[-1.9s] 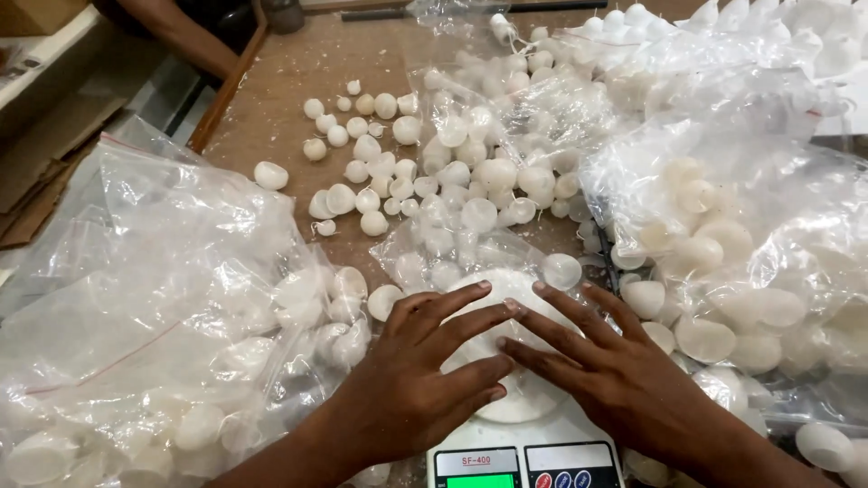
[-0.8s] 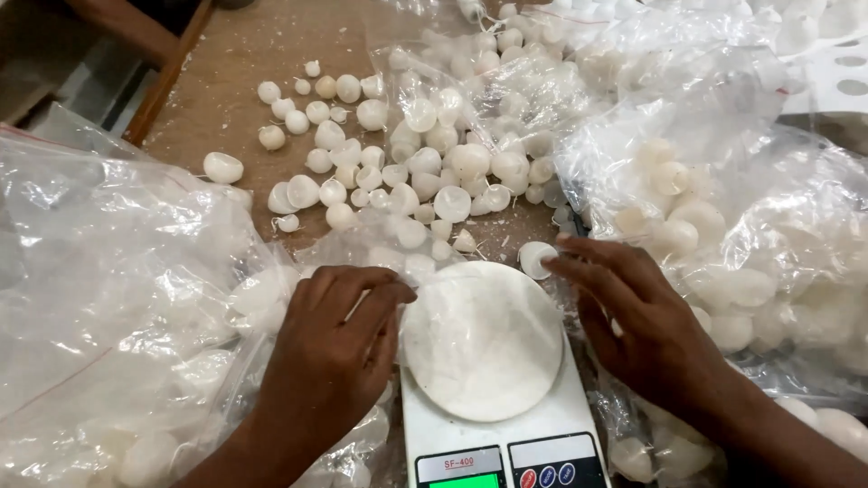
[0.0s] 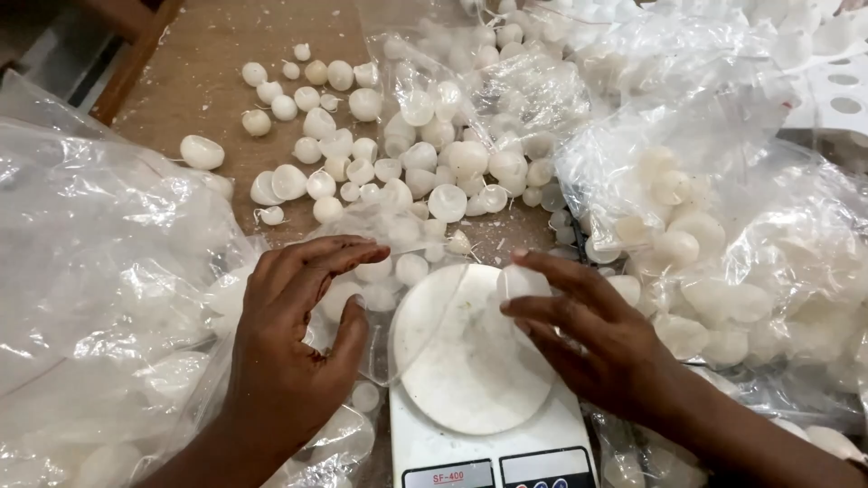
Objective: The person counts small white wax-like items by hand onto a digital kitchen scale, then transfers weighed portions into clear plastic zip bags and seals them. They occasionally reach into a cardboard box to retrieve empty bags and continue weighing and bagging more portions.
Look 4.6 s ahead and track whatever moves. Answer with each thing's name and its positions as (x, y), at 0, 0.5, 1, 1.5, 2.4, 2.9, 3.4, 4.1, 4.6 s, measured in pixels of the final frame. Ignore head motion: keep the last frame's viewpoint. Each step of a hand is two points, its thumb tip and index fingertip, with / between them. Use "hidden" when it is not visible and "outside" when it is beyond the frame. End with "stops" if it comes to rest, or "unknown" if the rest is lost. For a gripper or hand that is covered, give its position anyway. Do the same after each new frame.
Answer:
small clear zip bag: (387, 278) (306, 272) (253, 267) (280, 266) (326, 278) (331, 291) (327, 295) (307, 244) (277, 253)
large white wax shell: (522, 287) (477, 368) (442, 381) (478, 398) stops
left hand: (354, 306)/(373, 252) (318, 286)/(300, 209) (298, 275)/(240, 202) (302, 283)/(253, 200) (337, 295)/(322, 221) (335, 297)/(324, 225) (326, 303)/(328, 226) (323, 286)/(278, 203) (311, 282)/(238, 195)
right hand: (526, 333)/(513, 308) (492, 407)/(479, 370) (453, 383)/(441, 359) (350, 333)/(315, 278) (524, 291)/(514, 255) (526, 284)/(498, 268) (530, 284)/(496, 279) (548, 322)/(543, 320) (545, 318)/(541, 314)

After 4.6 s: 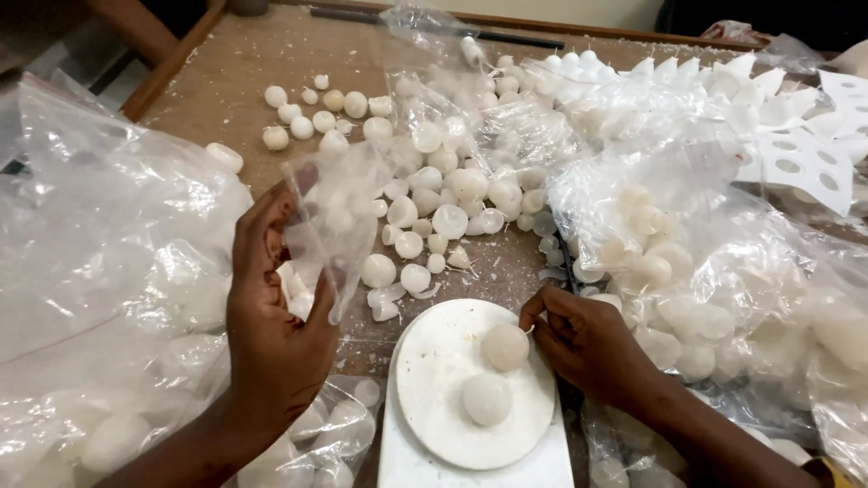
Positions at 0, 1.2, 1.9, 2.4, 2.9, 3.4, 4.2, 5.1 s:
small clear zip bag: (336, 224) (386, 258) (380, 247) (381, 249) (402, 251) (406, 258) (425, 271) (421, 265)
medium white wax shell: hidden hidden hidden hidden hidden (441, 297) (451, 333) (451, 333)
left hand: (340, 267)/(296, 182) (362, 294)/(351, 207) (366, 288)/(353, 204) (365, 288)/(355, 204) (365, 284)/(347, 229) (366, 292)/(344, 235) (372, 292)/(363, 262) (373, 296)/(360, 255)
right hand: (535, 330)/(531, 326) (478, 284)/(460, 263) (468, 277)/(457, 252) (470, 273)/(465, 245) (471, 285)/(451, 270) (535, 233)/(489, 285) (496, 267)/(471, 265) (462, 265)/(463, 230)

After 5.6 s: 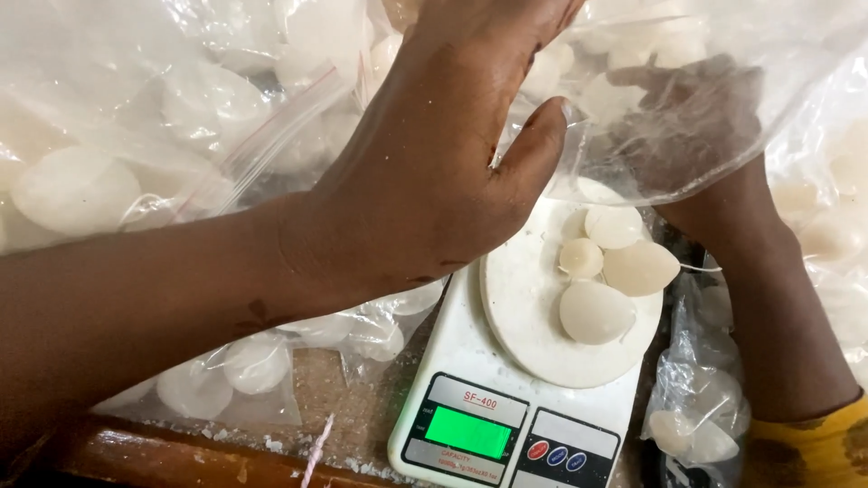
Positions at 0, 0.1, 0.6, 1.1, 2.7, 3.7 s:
small clear zip bag: (665, 102) (658, 108) (668, 112) (660, 115) (648, 126) (661, 121)
left hand: (528, 122)/(563, 25) (522, 120)/(566, 25) (526, 120)/(565, 32) (520, 117)/(572, 25) (533, 114)/(523, 77) (513, 120)/(552, 44)
right hand: (610, 145)/(625, 92) (606, 144)/(632, 92) (628, 136)/(660, 99) (599, 230)/(604, 177) (787, 115)/(768, 111) (621, 150)/(657, 114)

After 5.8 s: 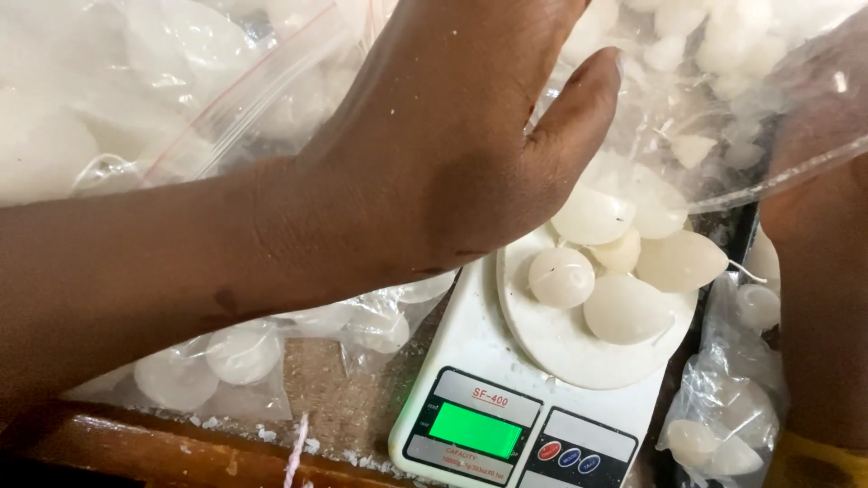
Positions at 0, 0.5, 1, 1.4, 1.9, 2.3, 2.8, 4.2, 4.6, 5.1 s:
small clear zip bag: (719, 108) (717, 107) (742, 80) (753, 81) (762, 105) (765, 114) (742, 144) (683, 177) (669, 173) (683, 236)
large white wax shell: (625, 308) (625, 308) (625, 308) (625, 308) (625, 308) (638, 319) (722, 336) (666, 426) (679, 267) hidden
left hand: (593, 77)/(565, 61) (594, 74)/(570, 60) (559, 80)/outside (585, 95)/outside (606, 110)/outside (587, 149)/(790, 71) (604, 277)/(812, 233) (616, 277)/(792, 269) (619, 266)/(853, 223) (626, 182)/outside

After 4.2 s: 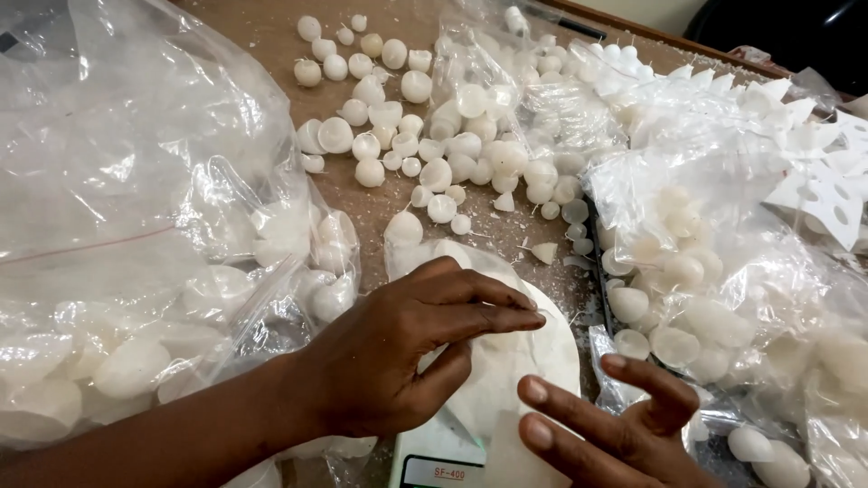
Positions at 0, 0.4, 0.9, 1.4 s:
small clear zip bag: (468, 291) (454, 293) (493, 321) (505, 337)
large white wax shell: (522, 447) (510, 339) hidden hidden
left hand: (461, 357)/(535, 324) (457, 349)/(534, 295) (438, 302)/(497, 226) (446, 307)/(505, 239)
right hand: (517, 467)/(531, 413) (514, 405)/(508, 370) (559, 322)/(576, 294) (508, 377)/(511, 329)

